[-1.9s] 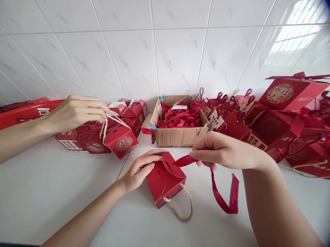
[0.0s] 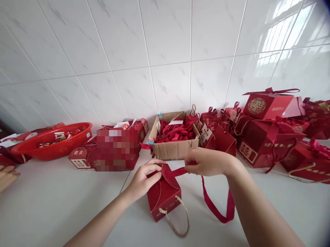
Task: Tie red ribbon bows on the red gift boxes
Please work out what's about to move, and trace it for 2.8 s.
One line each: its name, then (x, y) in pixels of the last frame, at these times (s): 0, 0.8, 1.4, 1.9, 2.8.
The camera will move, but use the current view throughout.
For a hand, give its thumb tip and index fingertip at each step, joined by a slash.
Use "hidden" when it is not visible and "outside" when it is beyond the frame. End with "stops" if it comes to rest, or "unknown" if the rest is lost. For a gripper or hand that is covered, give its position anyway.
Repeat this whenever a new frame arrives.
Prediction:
small red gift box with rope handles: (164, 192) (181, 188) (174, 185) (170, 182) (171, 185)
red satin ribbon: (207, 197) (205, 192) (192, 162) (181, 169) (185, 178)
left hand: (163, 172)/(167, 177) (168, 138)/(172, 145) (166, 186)/(155, 182) (153, 165)/(152, 159) (155, 166)/(154, 159)
right hand: (192, 171)/(200, 169) (181, 158)/(182, 160) (237, 107)/(233, 113) (174, 151)/(178, 157) (168, 167)/(175, 168)

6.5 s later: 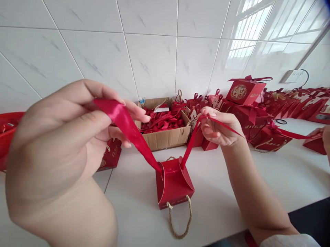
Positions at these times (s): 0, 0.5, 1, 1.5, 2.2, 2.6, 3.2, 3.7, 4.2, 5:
red satin ribbon: (172, 169) (170, 171) (169, 169) (165, 157) (169, 156) (170, 158) (170, 156) (170, 156) (172, 157) (173, 155)
left hand: (122, 111)/(124, 106) (130, 122)/(133, 108) (132, 116)/(128, 96) (144, 103)/(148, 102) (165, 114)/(158, 100) (153, 100)/(146, 99) (141, 92)/(129, 93) (146, 95)/(138, 93) (152, 101)/(150, 91) (150, 97)/(147, 88)
right hand: (209, 117)/(202, 115) (214, 115)/(209, 115) (220, 106)/(215, 112) (205, 102)/(208, 104) (208, 100)/(213, 99) (210, 100)/(215, 99) (205, 105)/(207, 94) (205, 106)/(208, 94) (207, 105)/(208, 94) (209, 104)/(209, 93)

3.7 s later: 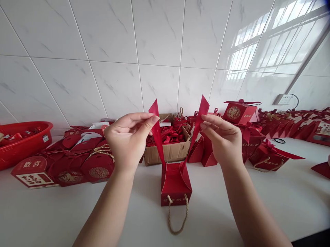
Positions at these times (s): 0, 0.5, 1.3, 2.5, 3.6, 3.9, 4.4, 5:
red satin ribbon: (174, 167) (175, 167) (176, 166) (178, 142) stops
left hand: (158, 117)/(152, 116) (161, 121)/(161, 115) (160, 119)/(159, 113) (179, 134)/(175, 131) (178, 135)/(174, 135) (178, 133)/(175, 136) (175, 130)/(173, 129) (160, 141)/(156, 135)
right hand: (202, 126)/(204, 118) (204, 125)/(204, 118) (206, 125)/(205, 117) (183, 140)/(180, 138) (185, 143)/(179, 144) (185, 141)/(179, 140) (184, 138)/(177, 136) (204, 137)/(199, 136)

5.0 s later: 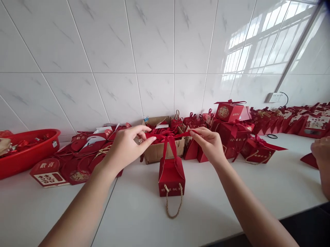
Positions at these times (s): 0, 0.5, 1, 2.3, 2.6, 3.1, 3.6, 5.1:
red satin ribbon: (169, 139) (170, 162) (170, 168) (172, 171) (172, 171) (172, 171) (173, 172) (179, 171)
left hand: (155, 138)/(152, 134) (135, 163)/(125, 170) (136, 177)/(125, 186) (166, 176)/(162, 161) (167, 176)/(163, 162) (167, 177)/(164, 163) (158, 168)/(160, 169) (162, 174)/(159, 170)
right hand: (191, 133)/(187, 132) (211, 153)/(208, 155) (221, 167)/(220, 171) (178, 180)/(176, 161) (178, 180)/(178, 163) (178, 175)/(175, 171) (185, 164)/(185, 158) (193, 167)/(191, 173)

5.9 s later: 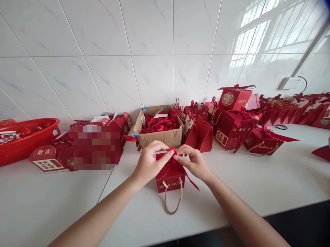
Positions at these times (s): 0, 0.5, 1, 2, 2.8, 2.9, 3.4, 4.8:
red satin ribbon: (173, 155) (166, 158) (166, 151) (166, 154) (165, 158) (166, 157) (166, 158) (169, 164)
left hand: (171, 150)/(170, 152) (155, 163)/(151, 174) (167, 147)/(169, 151) (163, 158)/(165, 159) (164, 160)/(164, 164) (164, 160)/(164, 164) (163, 159)/(165, 163) (161, 163)/(164, 165)
right hand: (175, 156)/(175, 158) (168, 156)/(168, 161) (164, 164)/(166, 167) (168, 156)/(173, 158) (170, 160)/(167, 159) (170, 160)/(167, 159) (169, 161)/(166, 159) (176, 160)/(170, 156)

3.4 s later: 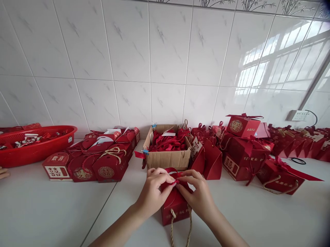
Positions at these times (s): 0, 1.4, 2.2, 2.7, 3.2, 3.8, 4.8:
small red gift box with rope handles: (176, 204) (175, 203) (176, 198) (177, 196) (176, 198) (177, 195) (177, 195)
red satin ribbon: (176, 180) (179, 188) (176, 188) (176, 188) (174, 196) (175, 195) (175, 186)
left hand: (173, 181)/(174, 186) (170, 185)/(173, 188) (168, 183)/(175, 186) (166, 182)/(170, 175) (163, 180)/(166, 172) (162, 177)/(164, 173) (169, 178)/(170, 183)
right hand: (178, 184)/(174, 181) (186, 184)/(179, 178) (177, 179)/(175, 179) (184, 180)/(172, 188) (193, 184)/(174, 198) (193, 186)/(174, 197) (189, 179)/(180, 189)

